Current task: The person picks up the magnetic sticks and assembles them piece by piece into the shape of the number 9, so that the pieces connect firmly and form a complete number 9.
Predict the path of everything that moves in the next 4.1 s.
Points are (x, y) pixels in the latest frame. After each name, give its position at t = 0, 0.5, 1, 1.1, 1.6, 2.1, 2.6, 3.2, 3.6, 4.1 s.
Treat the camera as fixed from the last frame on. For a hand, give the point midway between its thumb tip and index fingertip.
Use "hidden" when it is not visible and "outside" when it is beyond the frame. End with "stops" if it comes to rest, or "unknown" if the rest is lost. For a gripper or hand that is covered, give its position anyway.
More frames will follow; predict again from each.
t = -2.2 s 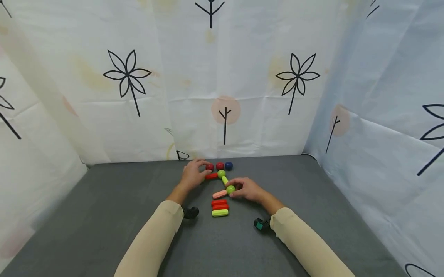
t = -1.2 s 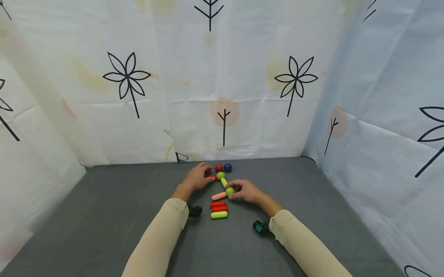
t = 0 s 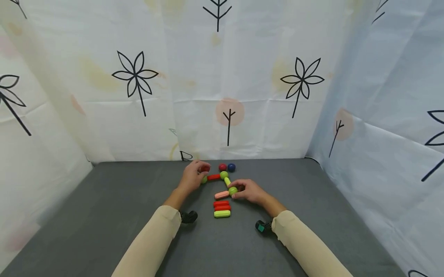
red magnetic ball: (206, 168) (205, 175) (207, 187) (208, 189) (210, 195) stops
red magnetic stick: (221, 203) (221, 203) (221, 203) (221, 203) (221, 203) (221, 203) (221, 203) (221, 202) (216, 190) (207, 188)
left hand: (207, 171) (206, 175) (208, 188) (209, 191) (211, 197) (213, 200) (215, 205) (216, 203) (212, 188) (204, 182)

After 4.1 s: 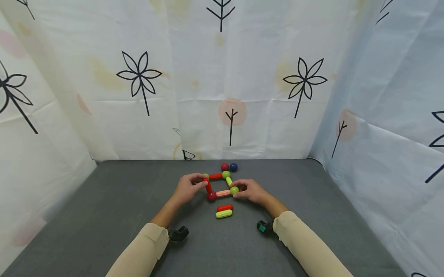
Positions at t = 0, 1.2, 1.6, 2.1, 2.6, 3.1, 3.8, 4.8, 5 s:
left hand: (206, 181) (204, 180) (204, 180) (205, 180) (204, 180) (204, 181) (214, 190) (215, 194) (216, 194)
right hand: (231, 193) (230, 193) (230, 193) (230, 193) (230, 193) (229, 193) (225, 191) (232, 177) (231, 176)

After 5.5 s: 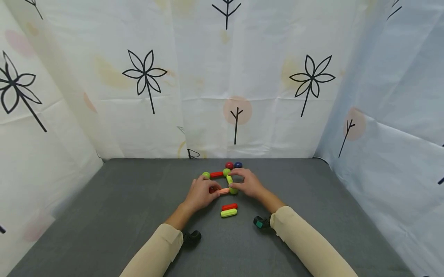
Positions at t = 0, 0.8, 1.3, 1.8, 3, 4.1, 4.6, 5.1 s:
red magnetic stick: (230, 206) (230, 206) (229, 207) (229, 207) (242, 194) (236, 193) stops
right hand: (228, 181) (229, 198) (230, 205) (231, 208) (243, 198) (236, 197) (236, 194) (238, 176)

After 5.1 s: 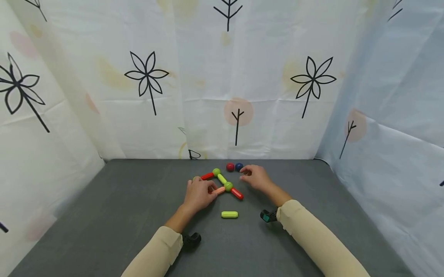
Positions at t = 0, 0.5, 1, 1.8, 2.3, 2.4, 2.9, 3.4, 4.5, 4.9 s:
blue magnetic ball: (239, 166) (239, 167) (239, 169) (241, 168) (245, 172) (246, 173) (246, 183) (248, 194) (246, 198) (243, 197)
right hand: (239, 176) (236, 169) (236, 172) (237, 172) (242, 174) (243, 175) (243, 184) (244, 195) (242, 200) (238, 198)

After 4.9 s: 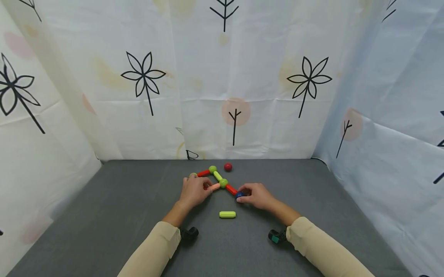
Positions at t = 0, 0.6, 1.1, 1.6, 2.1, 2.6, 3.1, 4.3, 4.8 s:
yellow-green magnetic stick: (228, 215) (228, 215) (228, 215) (228, 215) (228, 215) (226, 212) (222, 200) stops
left hand: (211, 189) (211, 185) (214, 187) (226, 205) (227, 215) (224, 216) (220, 204) (221, 202) (223, 186)

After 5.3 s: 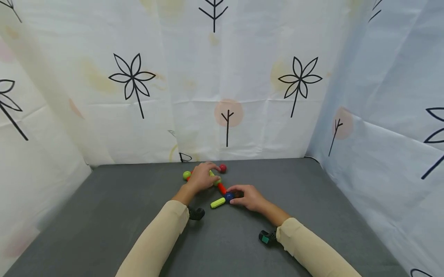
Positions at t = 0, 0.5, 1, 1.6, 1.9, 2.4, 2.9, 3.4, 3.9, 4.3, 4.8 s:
red magnetic ball: (223, 168) (222, 169) (221, 167) (218, 165) (217, 164) (216, 163) (207, 177) (204, 195) (205, 206) stops
left hand: (219, 175) (223, 171) (226, 176) (225, 171) (223, 165) (217, 162) (209, 178) (205, 197) (206, 206) stops

